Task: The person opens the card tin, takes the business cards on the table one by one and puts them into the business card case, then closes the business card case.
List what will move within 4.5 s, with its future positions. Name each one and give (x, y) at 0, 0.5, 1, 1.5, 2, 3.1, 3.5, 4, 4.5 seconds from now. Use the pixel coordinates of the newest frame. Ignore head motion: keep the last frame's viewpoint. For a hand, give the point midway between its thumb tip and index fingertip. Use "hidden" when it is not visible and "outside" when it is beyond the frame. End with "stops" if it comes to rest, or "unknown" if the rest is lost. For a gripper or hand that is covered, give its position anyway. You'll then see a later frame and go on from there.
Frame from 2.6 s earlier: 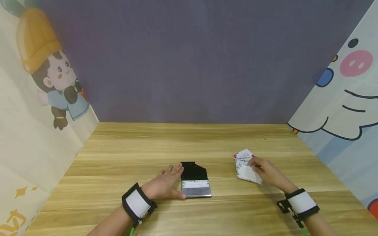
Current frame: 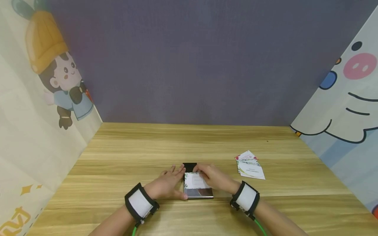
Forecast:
right hand: (198, 175) (199, 182) (199, 185) (209, 175) (232, 171) (255, 174) (255, 174) (255, 171) (250, 167)

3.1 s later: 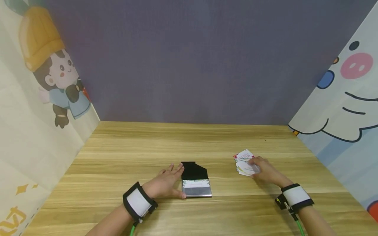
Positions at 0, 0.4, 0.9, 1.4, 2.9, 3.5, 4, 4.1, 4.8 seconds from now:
white business card with yellow-green swoosh: (248, 168) (249, 170) (250, 171) (244, 170) (197, 172) (196, 178) (195, 180) (195, 181) (194, 183)
right hand: (253, 172) (253, 173) (253, 170) (248, 166) (202, 167) (199, 172) (198, 179) (199, 179) (200, 181)

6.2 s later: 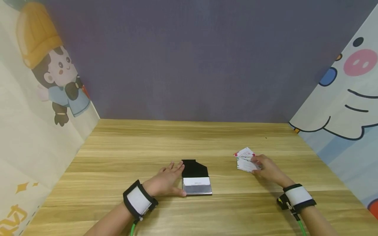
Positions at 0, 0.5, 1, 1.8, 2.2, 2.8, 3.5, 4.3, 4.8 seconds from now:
white business card with leafy border: (248, 166) (248, 166) (249, 166) (247, 167) (240, 165) (222, 166) (205, 168) (197, 173) (196, 176)
right hand: (255, 169) (256, 169) (256, 168) (253, 163) (247, 161) (228, 161) (211, 163) (202, 168) (200, 170)

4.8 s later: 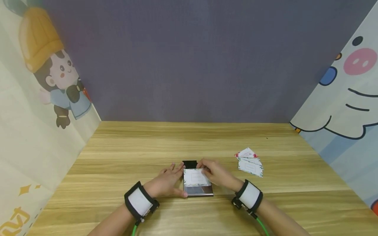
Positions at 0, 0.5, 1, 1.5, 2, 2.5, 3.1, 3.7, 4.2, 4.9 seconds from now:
right hand: (201, 171) (202, 176) (202, 181) (204, 181) (220, 174) (240, 170) (253, 169) (254, 169) (254, 169) (250, 163)

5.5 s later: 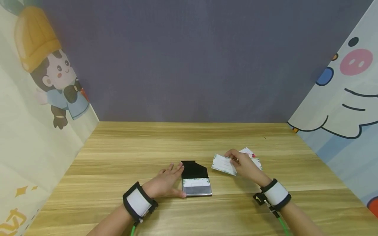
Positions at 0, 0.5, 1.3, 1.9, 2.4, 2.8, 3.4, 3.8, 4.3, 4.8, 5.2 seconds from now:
white business card with leafy border: (224, 165) (207, 167) (196, 174) (195, 179) (195, 180) stops
right hand: (230, 161) (213, 162) (200, 170) (199, 176) (198, 180) (199, 182) (202, 180) (212, 173) (233, 167) (251, 165) (254, 165)

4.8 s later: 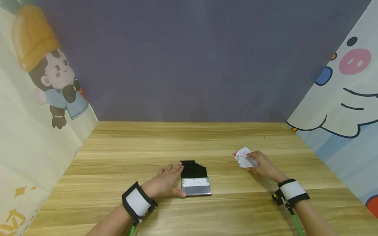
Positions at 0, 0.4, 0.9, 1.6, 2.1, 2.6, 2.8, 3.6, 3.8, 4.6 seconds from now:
white business card with leafy border: (248, 163) (248, 163) (247, 163) (247, 164) (240, 163) (225, 164) (218, 164) (199, 169) (196, 171) (195, 177)
right hand: (250, 165) (253, 164) (254, 165) (254, 163) (248, 159) (232, 159) (226, 160) (206, 164) (203, 167) (201, 173)

